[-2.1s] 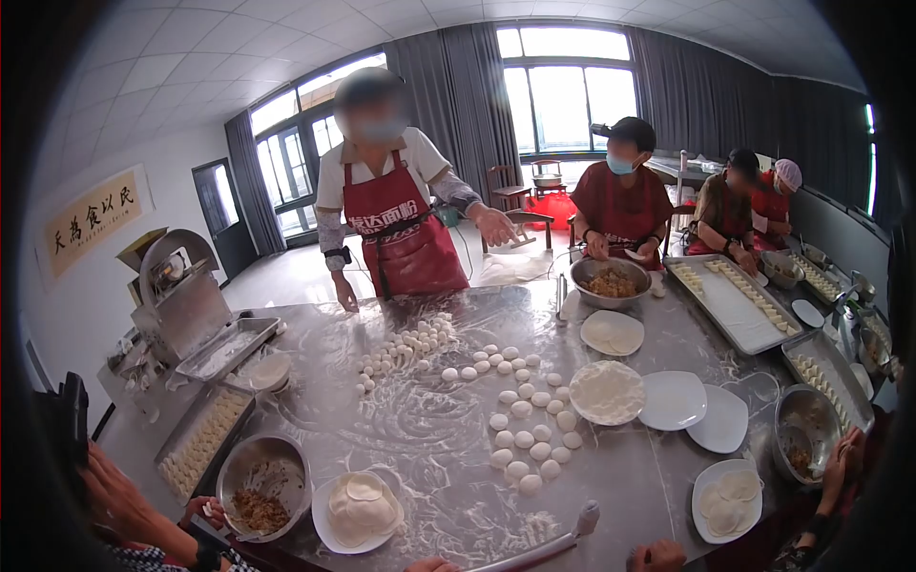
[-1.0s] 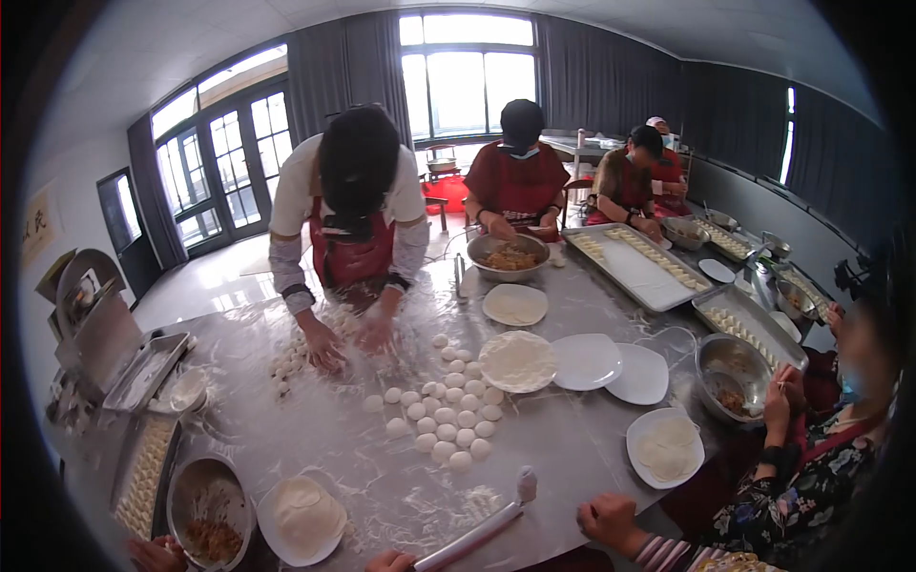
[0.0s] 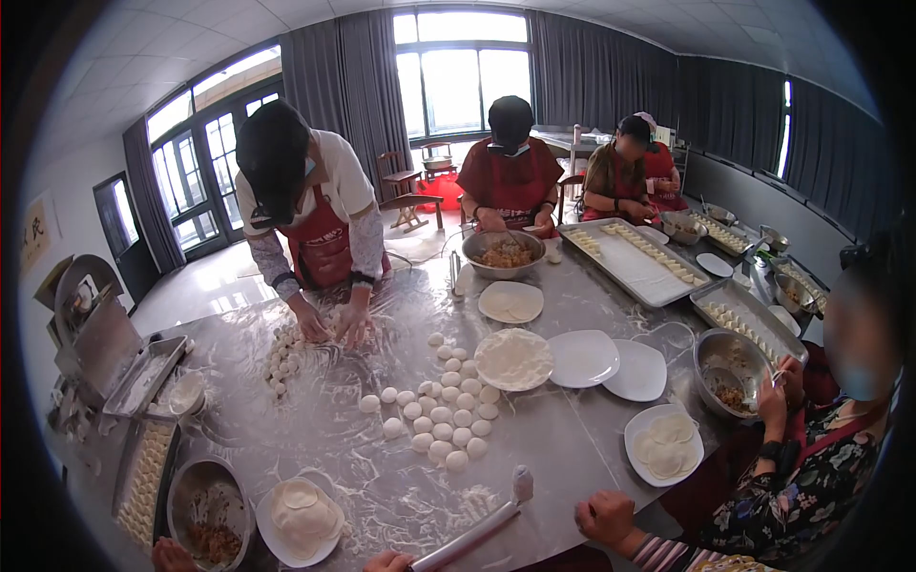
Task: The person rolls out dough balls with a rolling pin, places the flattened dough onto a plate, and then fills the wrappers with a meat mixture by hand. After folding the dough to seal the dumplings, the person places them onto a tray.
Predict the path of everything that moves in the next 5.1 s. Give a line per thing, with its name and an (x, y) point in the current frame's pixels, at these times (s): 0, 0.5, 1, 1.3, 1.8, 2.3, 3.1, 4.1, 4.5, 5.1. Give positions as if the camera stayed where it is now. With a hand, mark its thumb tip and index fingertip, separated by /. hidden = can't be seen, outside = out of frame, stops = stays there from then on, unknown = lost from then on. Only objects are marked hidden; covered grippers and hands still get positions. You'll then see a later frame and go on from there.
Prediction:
white square plate: (582, 359) (582, 359) (582, 359) (582, 359) (582, 359) (582, 359) (582, 359) (573, 403) (569, 422) (569, 422)

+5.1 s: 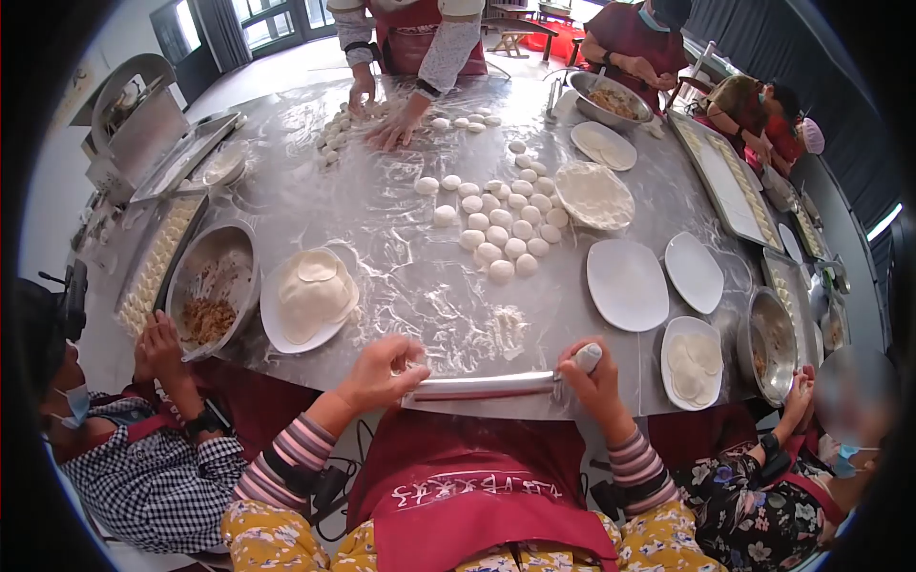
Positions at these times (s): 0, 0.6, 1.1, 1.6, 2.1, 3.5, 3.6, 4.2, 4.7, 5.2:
small white dough piece: (501, 270) hidden hidden (480, 343) (483, 349) (486, 347) (483, 357) stops
left hand: (425, 374)/(420, 357) (508, 278)/(510, 260) (486, 308)/(474, 289) (483, 333)/(483, 325) (483, 339)/(484, 334) (483, 343)/(483, 336) (481, 345)/(482, 340) stops
right hand: (562, 361)/(572, 353) (559, 362)/(569, 356) (563, 360)/(576, 356) (566, 347)/(574, 338) (556, 309)/(565, 307) (553, 301)/(565, 300) (564, 333)/(576, 332) (566, 342)/(578, 342) (564, 342)/(577, 340) (566, 333)/(579, 334)

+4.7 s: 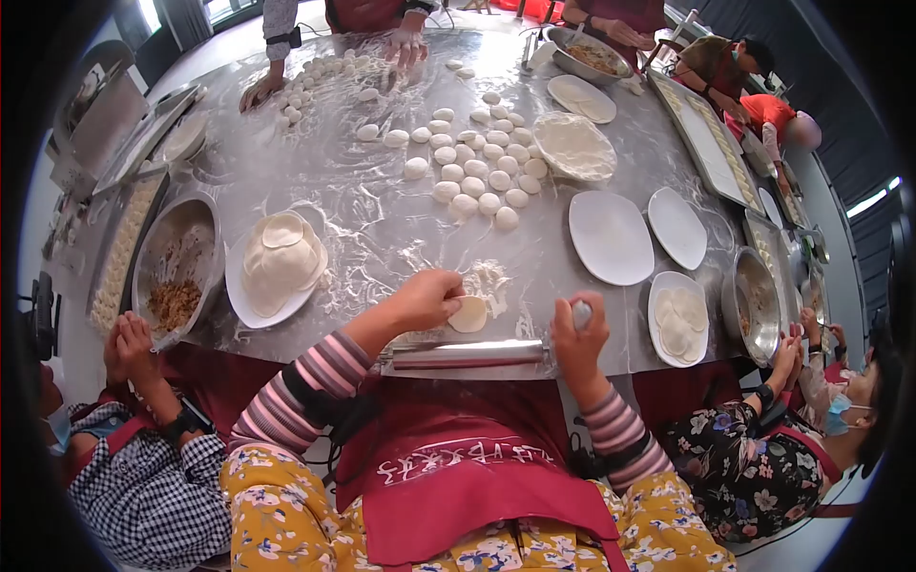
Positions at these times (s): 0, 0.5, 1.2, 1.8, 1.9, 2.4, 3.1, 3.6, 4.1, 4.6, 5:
metal rolling pin with handle: (469, 353) (468, 348) (470, 348) (469, 336) (469, 318) (467, 324) (464, 322) (494, 355) (500, 358) (471, 358) (465, 312)
small white dough piece: (468, 313) (467, 319) (470, 315) (473, 310) (474, 299) (472, 304) (467, 303) (566, 254) (610, 239) stops
small white dough piece: (507, 219) (507, 219) (507, 219) (507, 219) (507, 219) (507, 219) (507, 219) (507, 219) (504, 200) (468, 299) (466, 294)
left hand: (460, 305)/(456, 301) (461, 306)/(457, 301) (462, 309)/(457, 306) (463, 303)/(462, 299) (468, 300)/(466, 294) (465, 300)/(465, 296) (460, 300)/(455, 299) (567, 228)/(564, 228) (497, 244)/(497, 230) (471, 292)/(465, 278) (465, 293)/(464, 287)
right hand: (551, 297)/(565, 294) (554, 287)/(567, 287) (554, 289)/(567, 287) (550, 266)/(563, 265) (537, 242)/(551, 240) (537, 248)/(552, 245) (533, 244)/(547, 241) (555, 319)/(572, 313) (559, 322)/(576, 315) (557, 315)/(571, 311) (522, 231)/(533, 226)

